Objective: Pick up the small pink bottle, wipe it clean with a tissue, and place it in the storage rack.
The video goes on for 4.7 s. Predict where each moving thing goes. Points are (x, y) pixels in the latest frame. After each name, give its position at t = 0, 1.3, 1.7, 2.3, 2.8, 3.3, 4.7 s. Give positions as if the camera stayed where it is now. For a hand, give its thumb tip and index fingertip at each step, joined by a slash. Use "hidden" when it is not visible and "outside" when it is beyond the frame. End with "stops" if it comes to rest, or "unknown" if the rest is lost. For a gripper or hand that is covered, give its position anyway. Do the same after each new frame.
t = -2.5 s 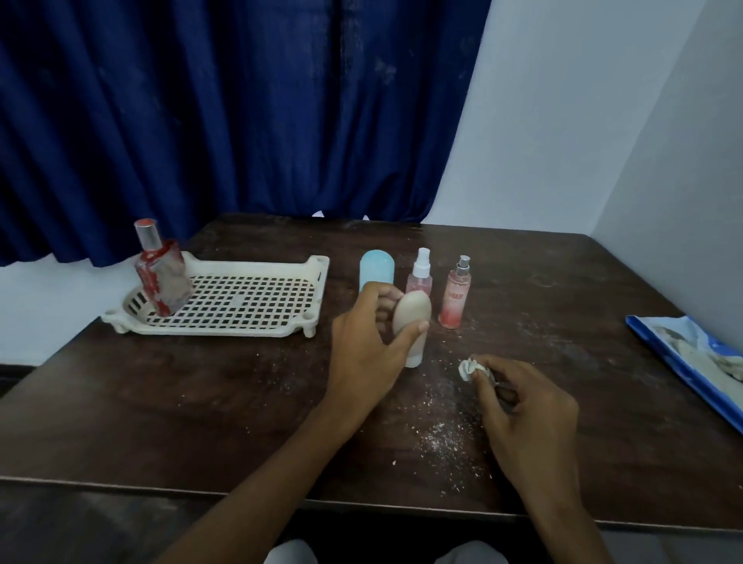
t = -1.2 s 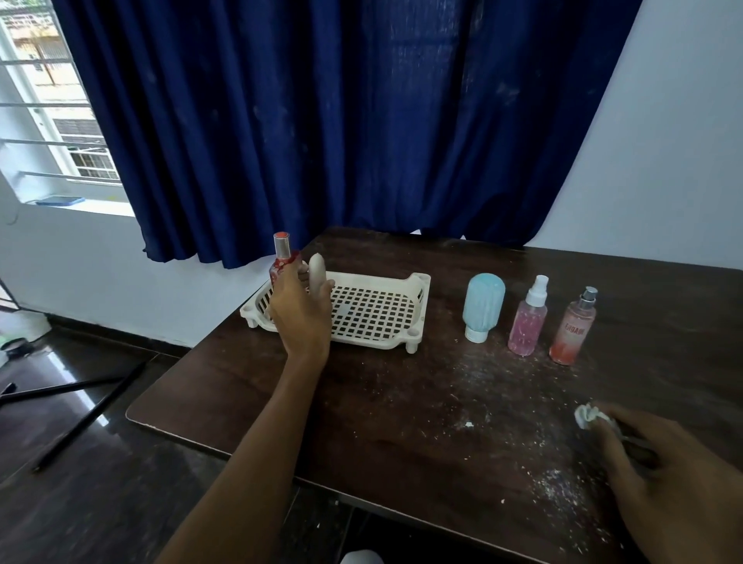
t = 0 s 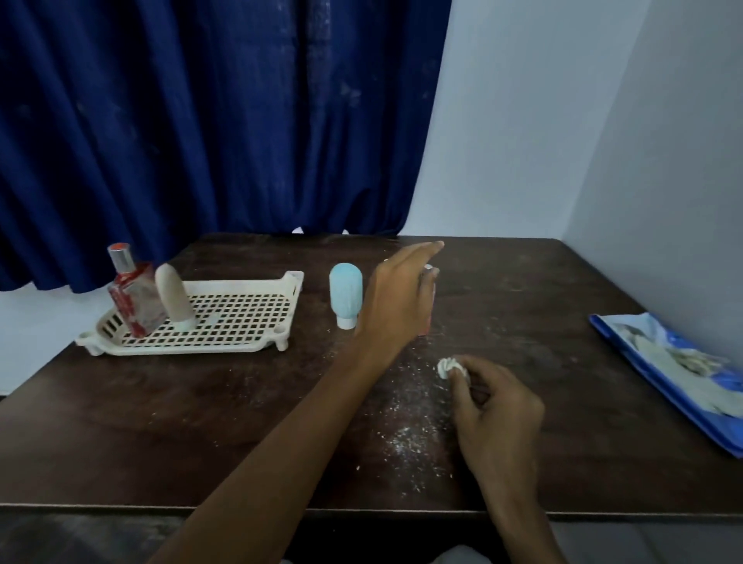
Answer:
small pink bottle with silver nozzle: (428, 300) (430, 360) (432, 360) (427, 357) (428, 354) (426, 357) (418, 345)
crumpled white tissue: (449, 369) (432, 363) (436, 359) (418, 335) (428, 340) (413, 331) (425, 365)
left hand: (426, 267)/(433, 242) (424, 311)/(440, 303) (424, 313)/(439, 312) (418, 306)/(430, 305) (419, 305)/(430, 304) (418, 305)/(430, 302) (407, 302)/(418, 302)
right hand: (456, 370)/(452, 358) (443, 369)/(439, 355) (447, 366)/(444, 349) (434, 344)/(429, 325) (443, 345)/(438, 323) (423, 334)/(423, 316) (436, 365)/(429, 352)

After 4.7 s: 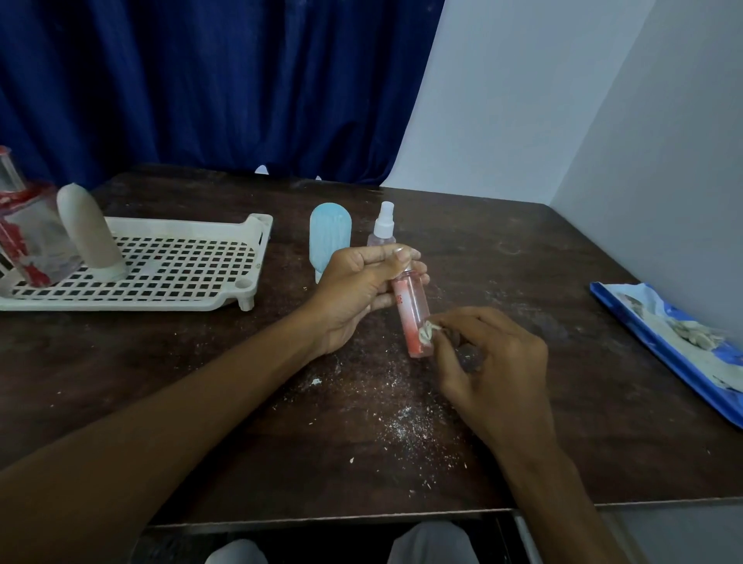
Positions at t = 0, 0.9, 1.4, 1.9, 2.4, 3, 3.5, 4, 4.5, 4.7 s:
crumpled white tissue: (430, 333) (427, 347) (427, 329) (403, 328) (419, 316) (401, 289) (410, 311) (418, 353) (413, 348) (412, 341)
right hand: (442, 333)/(436, 317) (425, 347)/(426, 340) (430, 330)/(428, 318) (415, 328)/(411, 309) (429, 317)/(422, 298) (409, 296)/(409, 273) (420, 306)/(413, 291) (419, 350)/(415, 341) (422, 345)/(417, 329) (421, 343)/(418, 322)

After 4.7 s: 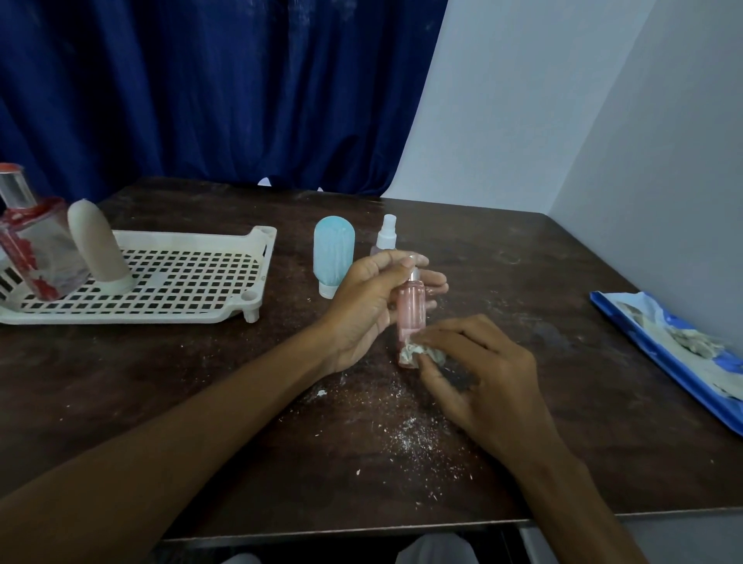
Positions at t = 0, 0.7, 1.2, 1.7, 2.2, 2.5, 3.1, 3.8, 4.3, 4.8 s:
crumpled white tissue: (417, 352) (412, 319) (419, 285) (410, 296) (423, 294) (411, 296) (424, 307) (415, 311) (413, 314) (413, 350)
right hand: (426, 353)/(422, 333) (425, 320)/(417, 300) (429, 286)/(422, 266) (424, 299)/(420, 273) (434, 296)/(435, 273) (427, 296)/(425, 273) (438, 304)/(431, 289) (429, 318)/(416, 296) (427, 321)/(411, 298) (423, 353)/(415, 334)

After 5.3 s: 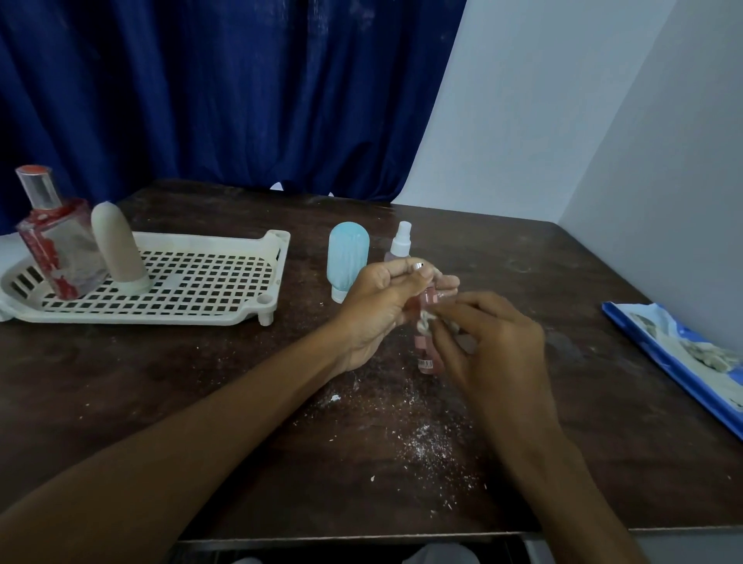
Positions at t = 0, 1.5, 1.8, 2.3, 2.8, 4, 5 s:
small pink bottle with silver nozzle: (426, 324) (447, 334) (449, 331) (445, 333) (447, 335) (437, 339) (434, 330)
crumpled white tissue: (426, 320) (442, 309) (453, 297) (442, 313) (459, 306) (432, 319) (447, 371)
left hand: (430, 271)/(443, 280) (439, 278)/(459, 284) (441, 278)/(457, 281) (441, 277)/(457, 281) (446, 281)/(458, 278) (442, 277)/(452, 285) (431, 274)/(440, 284)
right hand: (434, 323)/(430, 305) (458, 311)/(455, 293) (467, 304)/(460, 282) (458, 320)/(456, 295) (469, 321)/(472, 293) (445, 329)/(445, 304) (451, 380)/(450, 367)

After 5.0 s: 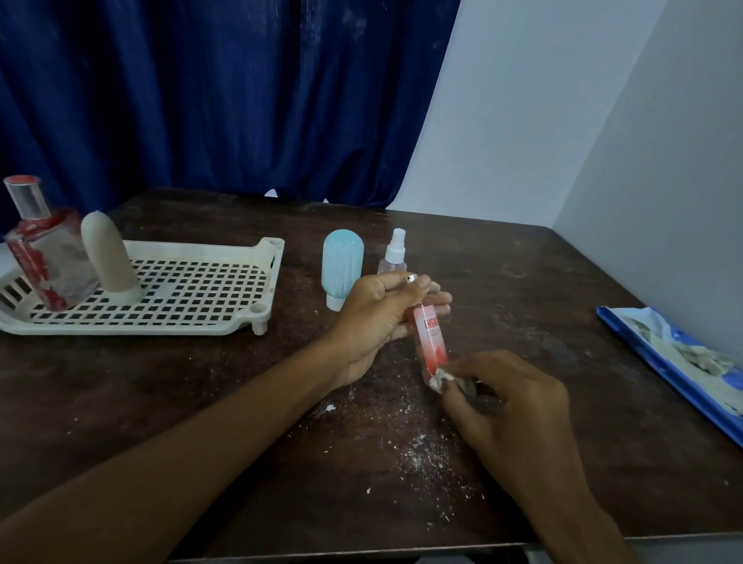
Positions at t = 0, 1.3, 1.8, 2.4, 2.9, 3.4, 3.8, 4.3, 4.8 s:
crumpled white tissue: (442, 379) (444, 351) (445, 334) (429, 360) (494, 329) (434, 322) (439, 385) (440, 331) (465, 372)
left hand: (425, 281)/(435, 291) (423, 283)/(447, 287) (429, 285)/(453, 290) (432, 284)/(453, 290) (433, 289)/(455, 288) (428, 288)/(452, 295) (423, 290)/(448, 297) (426, 286)/(453, 294) (442, 289)/(459, 293)
right hand: (447, 388)/(445, 375) (449, 354)/(444, 340) (456, 340)/(448, 320) (441, 370)/(435, 340) (496, 335)/(497, 312) (445, 326)/(437, 305) (458, 391)/(443, 371) (450, 334)/(440, 312) (478, 379)/(467, 364)

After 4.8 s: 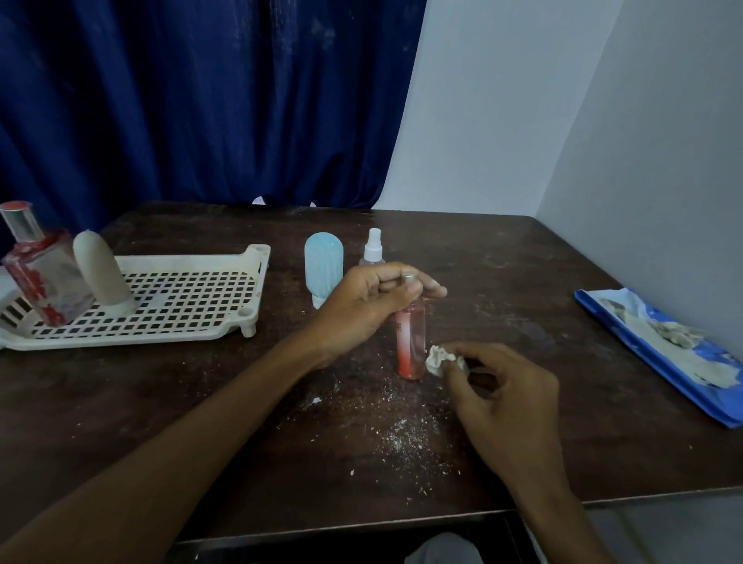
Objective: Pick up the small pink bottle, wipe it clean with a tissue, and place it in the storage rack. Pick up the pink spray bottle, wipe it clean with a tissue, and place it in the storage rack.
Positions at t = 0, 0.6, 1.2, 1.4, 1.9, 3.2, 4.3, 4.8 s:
small pink bottle with silver nozzle: (410, 333) (400, 330) (191, 255) (143, 257) (143, 276) stops
pink spray bottle with white nozzle: (373, 257) (373, 257) (373, 257) (373, 257) (373, 257) (373, 257) (422, 330) (421, 337)
crumpled white tissue: (440, 359) (437, 365) (433, 366) (433, 365) (434, 365) (439, 365) (472, 338) (454, 338)
left hand: (415, 283)/(432, 286) (410, 295)/(404, 278) (186, 211)/(175, 195) (137, 215)/(119, 198) (143, 243)/(128, 230) (348, 227)/(346, 202) (425, 278)/(428, 275) (421, 277)/(434, 287)
right hand: (453, 365)/(440, 351) (447, 371)/(435, 356) (442, 373)/(436, 360) (443, 373)/(439, 360) (443, 375)/(439, 365) (450, 371)/(442, 358) (480, 344)/(474, 330) (467, 344)/(458, 320)

